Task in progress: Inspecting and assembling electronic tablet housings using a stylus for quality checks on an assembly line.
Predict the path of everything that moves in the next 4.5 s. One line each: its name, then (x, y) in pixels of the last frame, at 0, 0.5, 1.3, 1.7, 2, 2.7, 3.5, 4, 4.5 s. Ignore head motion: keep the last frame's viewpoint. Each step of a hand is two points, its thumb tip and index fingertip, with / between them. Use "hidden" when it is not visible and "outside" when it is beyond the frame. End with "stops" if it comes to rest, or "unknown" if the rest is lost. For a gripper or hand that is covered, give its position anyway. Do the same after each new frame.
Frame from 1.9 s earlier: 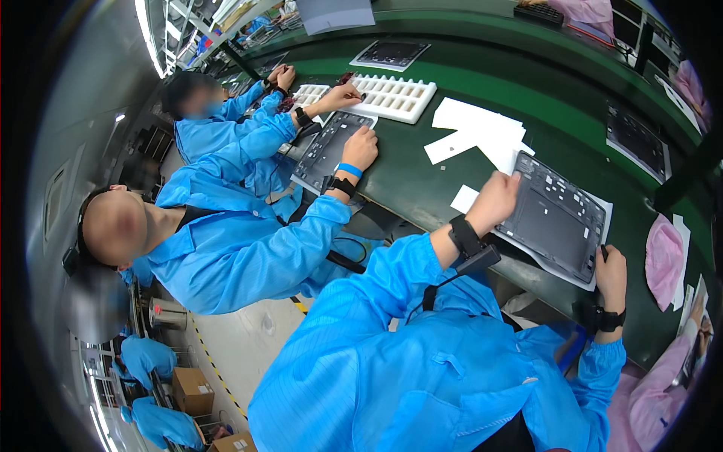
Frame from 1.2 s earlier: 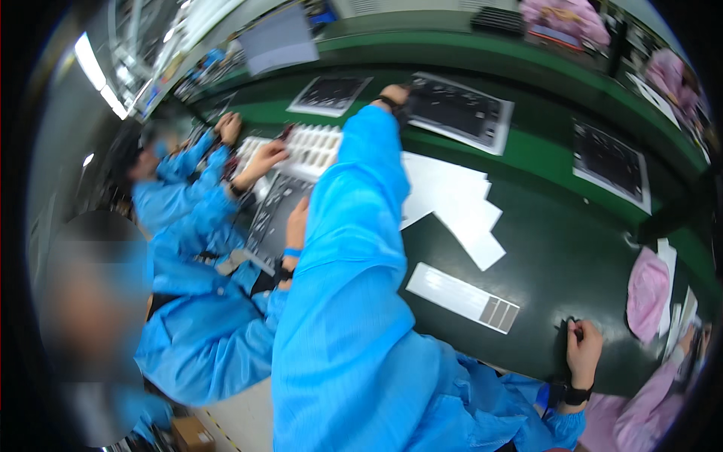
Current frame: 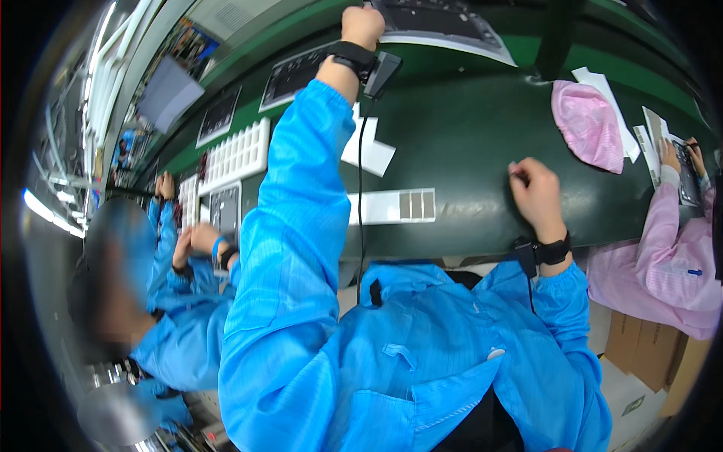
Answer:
dark tablet housing on white liner: (438, 20) (480, 183) (490, 183) stops
black stylus-like tweezers: (520, 175) (578, 197) (546, 213) (439, 190) (445, 190) (443, 193) (487, 201) stops
white strip with gray stickers: (386, 207) (386, 207) (377, 210) stops
left hand: (375, 9)/(377, 19) (404, 171)/(407, 163) (406, 217)/(402, 193) (412, 222)/(403, 198) (412, 223)/(403, 199) (413, 223)/(404, 200) (406, 215)/(406, 193) (437, 225)/(441, 206) (441, 228)/(443, 207)
right hand: (513, 174)/(516, 173) (561, 186)/(553, 188) (566, 179)/(548, 186) (432, 184)/(435, 188) (435, 184)/(437, 188) (434, 187)/(437, 190) (482, 191)/(480, 193) (476, 194)/(475, 195) (476, 195)/(476, 196)

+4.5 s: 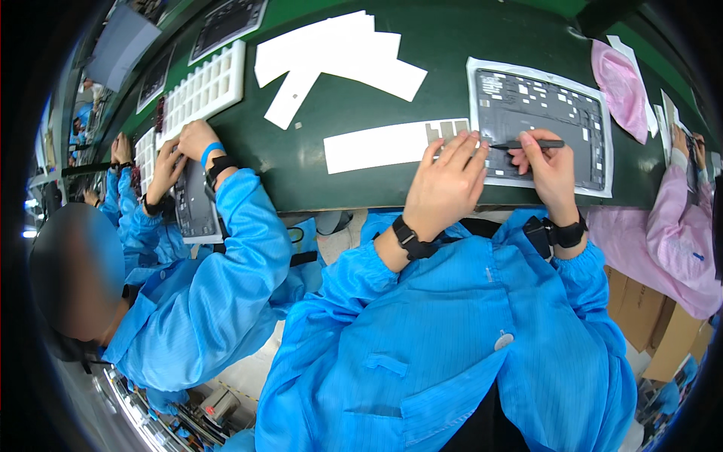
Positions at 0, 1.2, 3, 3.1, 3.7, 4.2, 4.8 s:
black stylus-like tweezers: (529, 145) (526, 141) (473, 109) (476, 109) (481, 107) (466, 115) (609, 122)
left hand: (480, 170)/(484, 146) (475, 172)/(482, 144) (427, 156)/(419, 131) (427, 156)/(419, 131) (426, 156)/(417, 131) (425, 156)/(417, 131) (412, 151)/(407, 137)
right hand: (520, 137)/(516, 138) (520, 132)/(514, 135) (462, 104)/(461, 112) (464, 103)/(462, 111) (473, 97)/(467, 99) (455, 110)/(453, 109) (612, 113)/(606, 106)

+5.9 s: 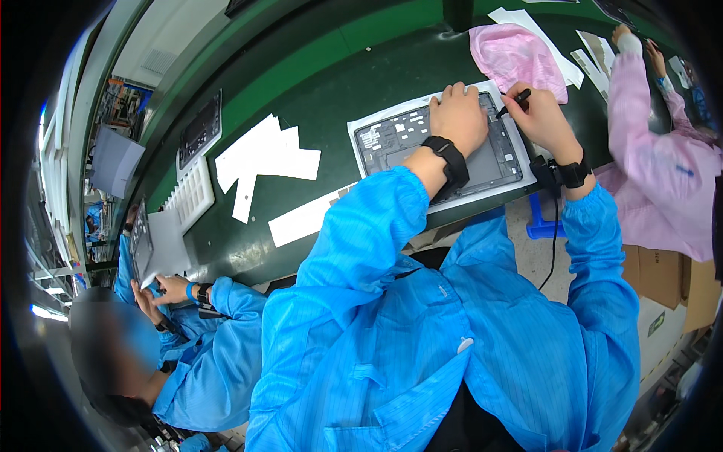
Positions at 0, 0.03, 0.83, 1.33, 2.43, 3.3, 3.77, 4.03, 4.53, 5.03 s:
black stylus-like tweezers: (514, 103) (512, 103) (561, 118) (388, 168) (365, 177) (361, 181) (531, 129) (545, 140) (535, 139) (532, 139)
left hand: (481, 117)/(473, 98) (485, 117)/(473, 98) (498, 104)/(476, 81) (339, 211)/(329, 200) (349, 215)/(333, 196) (349, 215)/(333, 197) (346, 213)/(325, 188) (458, 197)/(449, 162) (495, 199)/(489, 159) (513, 190)/(503, 154)
right hand: (504, 99)/(508, 98) (504, 100)/(508, 99) (565, 105)/(560, 110) (377, 163)/(380, 164) (354, 177)/(360, 175) (353, 180)/(352, 174) (527, 117)/(522, 114) (545, 128)/(539, 127) (527, 135)/(525, 138) (523, 137)/(523, 137)

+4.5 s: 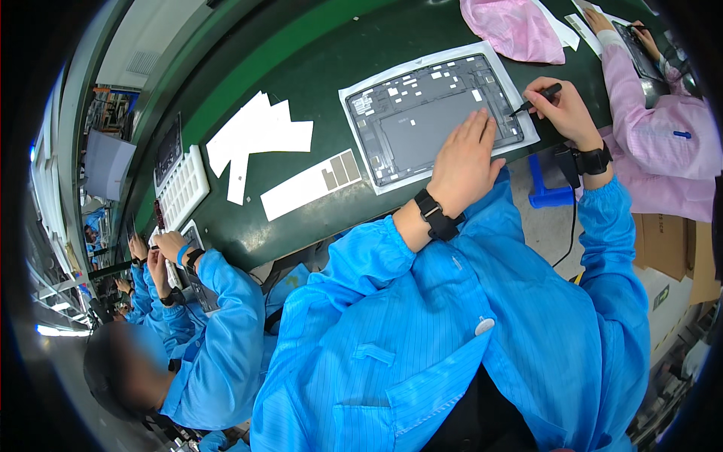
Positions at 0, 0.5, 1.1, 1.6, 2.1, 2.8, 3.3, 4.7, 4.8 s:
dark tablet housing on white liner: (435, 116) (435, 116) (435, 116) (433, 114) (418, 86) (276, 37) (210, 95) stops
dark tablet housing on white liner: hidden hidden outside outside outside outside outside (377, 108) (415, 83)
black stylus-like tweezers: (537, 99) (533, 99) (552, 92) (517, 96) (515, 95) (517, 116) hidden hidden hidden
left hand: (499, 161)/(491, 120) (517, 151)/(505, 115) (515, 144)/(506, 120) (363, 128)/(360, 129) (344, 58)/(352, 69) (235, 62)/(233, 63) outside (372, 135)/(367, 140) (381, 198)/(376, 205)
right hand: (528, 95)/(526, 98) (524, 97)/(524, 97) (564, 70)/(549, 80) (510, 93)/(524, 99) (503, 91)/(517, 99) (513, 108)/(520, 111) (508, 115)/(514, 117) (511, 61)/(506, 66) (514, 57)/(511, 64)

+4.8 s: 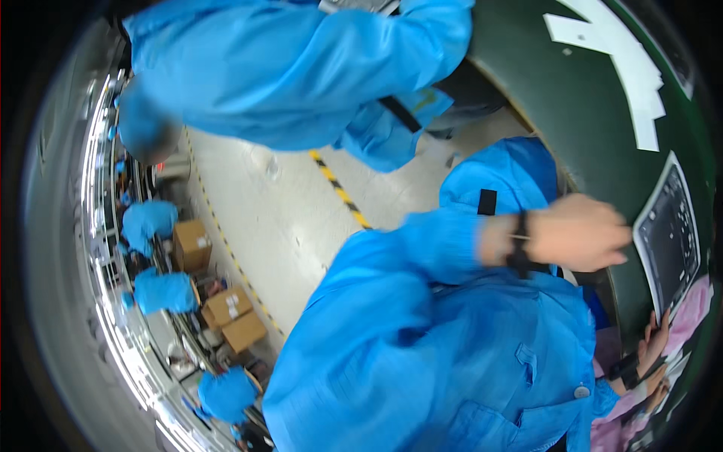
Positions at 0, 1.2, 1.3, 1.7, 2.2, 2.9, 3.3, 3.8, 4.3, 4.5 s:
black stylus-like tweezers: hidden hidden hidden hidden hidden hidden hidden (648, 343) (657, 226) (654, 226)
white strip with gray stickers: hidden hidden hidden hidden hidden (646, 184) (673, 176) (668, 191) stops
left hand: (615, 245)/(601, 233) outside outside outside (470, 138)/(465, 133) (628, 139)/(618, 124) (617, 148)/(635, 119) (599, 189)/(625, 168) (610, 208)/(633, 184) (613, 211)/(637, 189)
right hand: (668, 312)/(662, 306) (652, 362)/(649, 362) (650, 365)/(646, 366) (649, 349)/(640, 358) (655, 327)/(645, 340) (654, 323)/(648, 333) (648, 330)/(645, 336) (663, 359)/(664, 337) (657, 207)/(650, 218) (655, 207)/(648, 223)

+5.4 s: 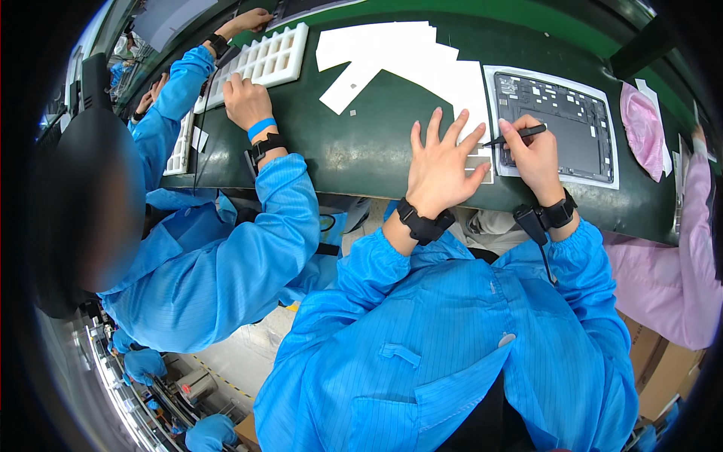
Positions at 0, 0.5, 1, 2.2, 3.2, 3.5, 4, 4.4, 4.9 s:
black stylus-like tweezers: (515, 136) (548, 128) (536, 130) (552, 127) (497, 122) (500, 122) (525, 117) (633, 161) (623, 159)
left hand: (484, 165)/(483, 128) (464, 145)/(470, 111) (489, 132)/(483, 135) (500, 132)/(489, 133) (475, 159)/(462, 116) (473, 158)/(460, 116) (478, 157)/(465, 112) (488, 137)/(485, 114) (586, 193)/(595, 163)
right hand: (503, 125)/(509, 139) (541, 113)/(537, 118) (527, 118)/(523, 123) (551, 111)/(543, 123) (491, 112)/(490, 121) (496, 111)/(493, 120) (522, 108)/(513, 102) (635, 153)/(628, 145) (621, 152)/(616, 149)

